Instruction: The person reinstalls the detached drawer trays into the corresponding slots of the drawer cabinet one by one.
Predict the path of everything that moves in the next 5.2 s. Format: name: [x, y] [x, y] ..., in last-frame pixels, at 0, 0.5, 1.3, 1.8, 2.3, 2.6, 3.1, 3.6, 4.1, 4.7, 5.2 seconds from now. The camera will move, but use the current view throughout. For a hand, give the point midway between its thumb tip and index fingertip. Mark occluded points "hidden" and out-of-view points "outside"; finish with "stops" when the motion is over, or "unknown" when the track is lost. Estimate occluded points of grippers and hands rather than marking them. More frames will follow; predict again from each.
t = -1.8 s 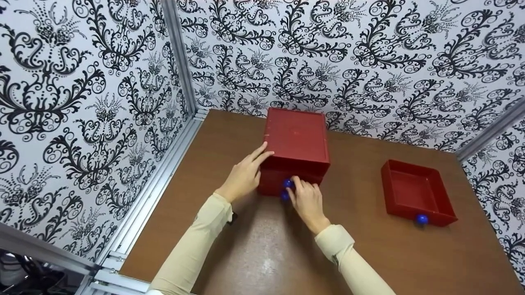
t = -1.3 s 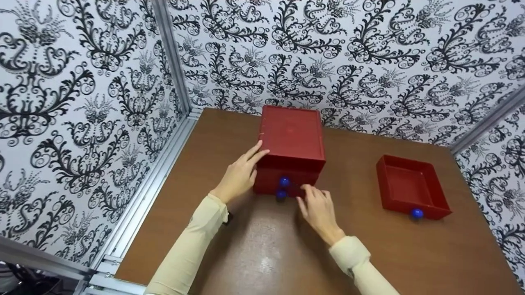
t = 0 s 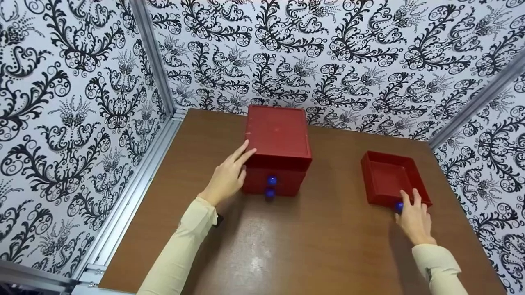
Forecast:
red drawer tray with blue knob: [395, 180] [395, 180] [395, 180] [396, 180] [396, 180] [395, 180] [394, 181] [389, 179] [384, 179] [380, 181] [376, 181]
right hand: [400, 204] [401, 206] [405, 204] [403, 203] [405, 203] [407, 203] [404, 205] [398, 205] [393, 207] [391, 210] [387, 213]

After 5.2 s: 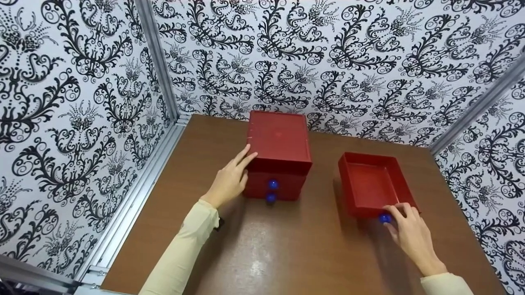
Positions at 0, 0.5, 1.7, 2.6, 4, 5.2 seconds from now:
red drawer tray with blue knob: [376, 185] [371, 191] [357, 207] [345, 209] [325, 210] [315, 212]
right hand: [387, 218] [380, 226] [369, 247] [361, 252] [344, 254] [336, 255]

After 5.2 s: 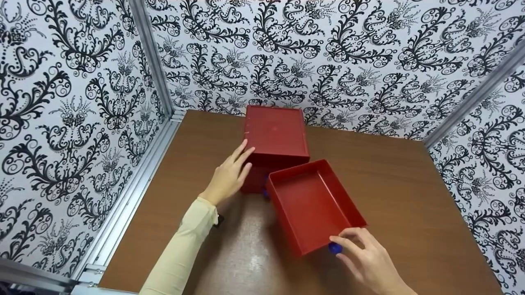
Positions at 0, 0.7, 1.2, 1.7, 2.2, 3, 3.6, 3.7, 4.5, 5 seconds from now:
red drawer tray with blue knob: [313, 206] [309, 207] [306, 209] [303, 210] [299, 209] [294, 204] [289, 202] [289, 202] [285, 201] [282, 198]
right hand: [334, 248] [331, 249] [328, 251] [326, 253] [323, 251] [314, 246] [304, 243] [303, 243] [295, 242] [289, 240]

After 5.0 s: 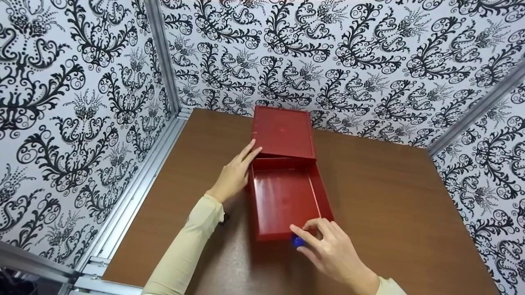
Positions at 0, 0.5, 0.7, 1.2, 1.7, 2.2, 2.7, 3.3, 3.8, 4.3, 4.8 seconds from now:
red drawer tray with blue knob: [290, 198] [286, 197] [286, 196] [284, 194] [282, 191] [281, 188] [280, 185] [279, 183] [280, 180] [281, 177] [282, 175]
right hand: [294, 240] [288, 235] [288, 234] [284, 231] [279, 228] [277, 225] [274, 221] [274, 216] [277, 210] [279, 205] [279, 201]

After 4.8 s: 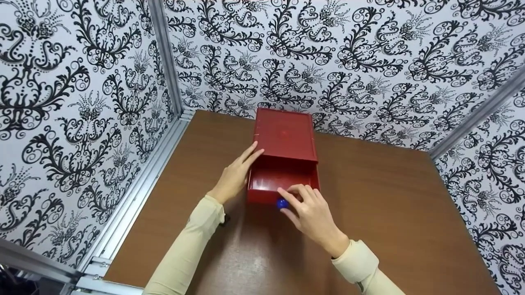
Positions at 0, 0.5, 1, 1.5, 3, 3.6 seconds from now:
red drawer tray with blue knob: [283, 177] [282, 175] [283, 173] [282, 170] [281, 164] [281, 162]
right hand: [280, 202] [280, 199] [280, 194] [281, 188] [284, 177] [284, 170]

